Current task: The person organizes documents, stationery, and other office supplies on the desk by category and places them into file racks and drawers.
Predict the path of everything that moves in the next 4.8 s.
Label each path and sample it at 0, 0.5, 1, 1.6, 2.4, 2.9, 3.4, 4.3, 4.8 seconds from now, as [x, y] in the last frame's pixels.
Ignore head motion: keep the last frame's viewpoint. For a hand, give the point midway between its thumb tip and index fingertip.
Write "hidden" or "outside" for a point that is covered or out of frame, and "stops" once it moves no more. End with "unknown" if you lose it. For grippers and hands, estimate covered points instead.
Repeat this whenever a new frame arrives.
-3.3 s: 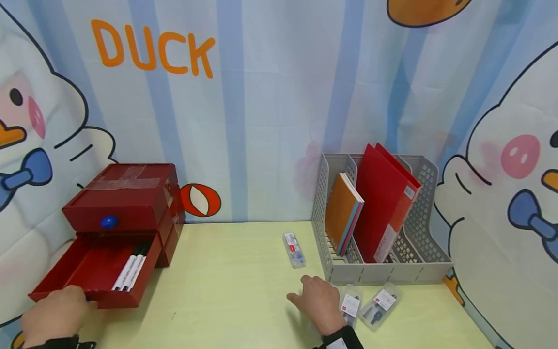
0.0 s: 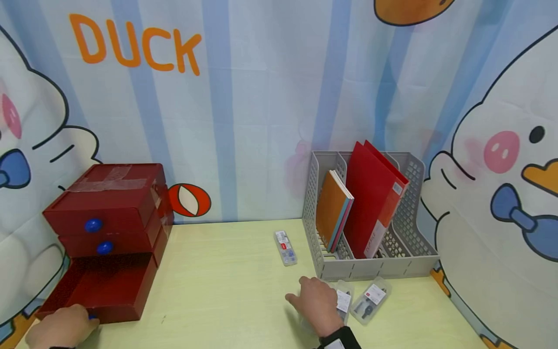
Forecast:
clear plastic compass case: hidden hidden [313, 320] [308, 307] [272, 311] [252, 313] [241, 297] [121, 271] [122, 287]
right hand: [292, 283] [293, 283] [311, 283] [300, 290] [278, 303] [264, 303] [269, 286] [279, 289] [279, 290]

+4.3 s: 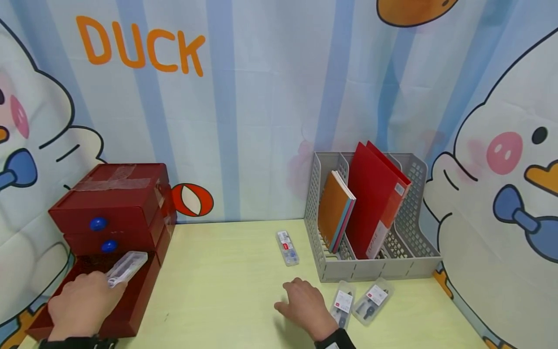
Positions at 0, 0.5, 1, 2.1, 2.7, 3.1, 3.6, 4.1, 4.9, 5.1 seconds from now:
clear plastic compass case: [125, 269] [126, 285] [130, 293] hidden [131, 296] stops
clear case with blue compass and red label: [287, 247] [287, 247] [287, 247] [287, 247] [287, 247] [286, 246] [285, 247] [279, 267] [252, 308] [250, 312]
left hand: [129, 282] [129, 296] [137, 302] [173, 269] [212, 279] [213, 281] [214, 281] [219, 283] [239, 292] [238, 303]
right hand: [280, 289] [281, 289] [283, 290] [289, 275] [289, 259] [291, 258] [288, 258] [290, 274] [273, 303] [269, 303]

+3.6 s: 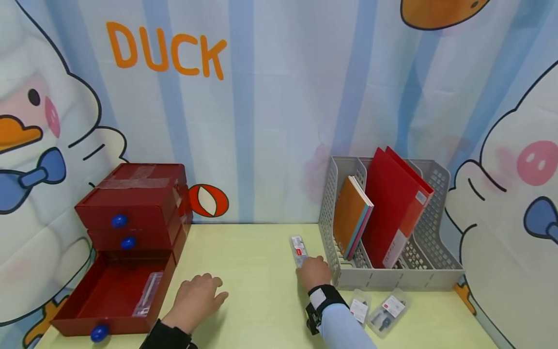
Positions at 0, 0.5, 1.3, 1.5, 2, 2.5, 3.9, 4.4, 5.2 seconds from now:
clear case with blue compass and red label: [299, 252] [292, 272] [265, 313] [263, 316] [248, 299] [215, 282] [129, 280] [136, 292] [139, 284]
left hand: [228, 283] [232, 285] [252, 295] [251, 306] [240, 297] [211, 285] [134, 290] [146, 296] [157, 289]
right hand: [301, 263] [303, 280] [285, 308] [282, 308] [295, 296] [298, 297] [300, 298] [302, 298] [326, 295]

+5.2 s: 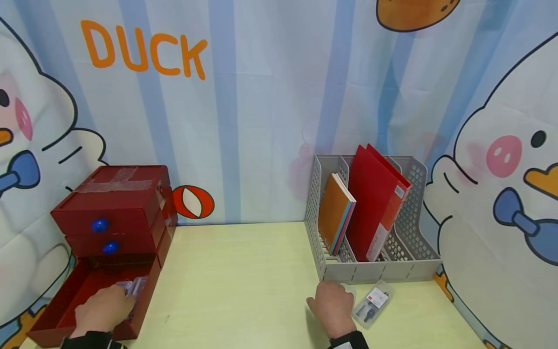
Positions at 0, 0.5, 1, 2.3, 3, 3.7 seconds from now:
clear case with blue compass and red label: [122, 289] [115, 303] stops
clear compass case with white label: [341, 308] [340, 309] [302, 303] [256, 313] [243, 301] [202, 274]
left hand: [142, 293] [179, 278] [207, 280] [252, 303] [234, 297] [199, 276]
right hand: [312, 290] [325, 294] [300, 295] [268, 301] [285, 299] [293, 295]

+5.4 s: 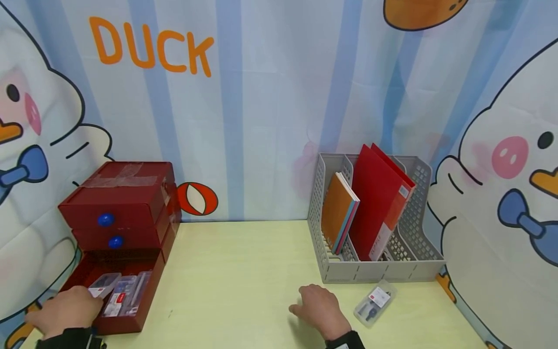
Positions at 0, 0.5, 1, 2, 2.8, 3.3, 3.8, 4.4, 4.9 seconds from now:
clear compass case with white label: [375, 303] [375, 303] [375, 303] [377, 301] [378, 298] [346, 302] [295, 301] [266, 304] [215, 267]
right hand: [294, 293] [296, 293] [300, 294] [349, 286] [361, 299] [346, 302] [303, 296] [279, 293] [314, 289]

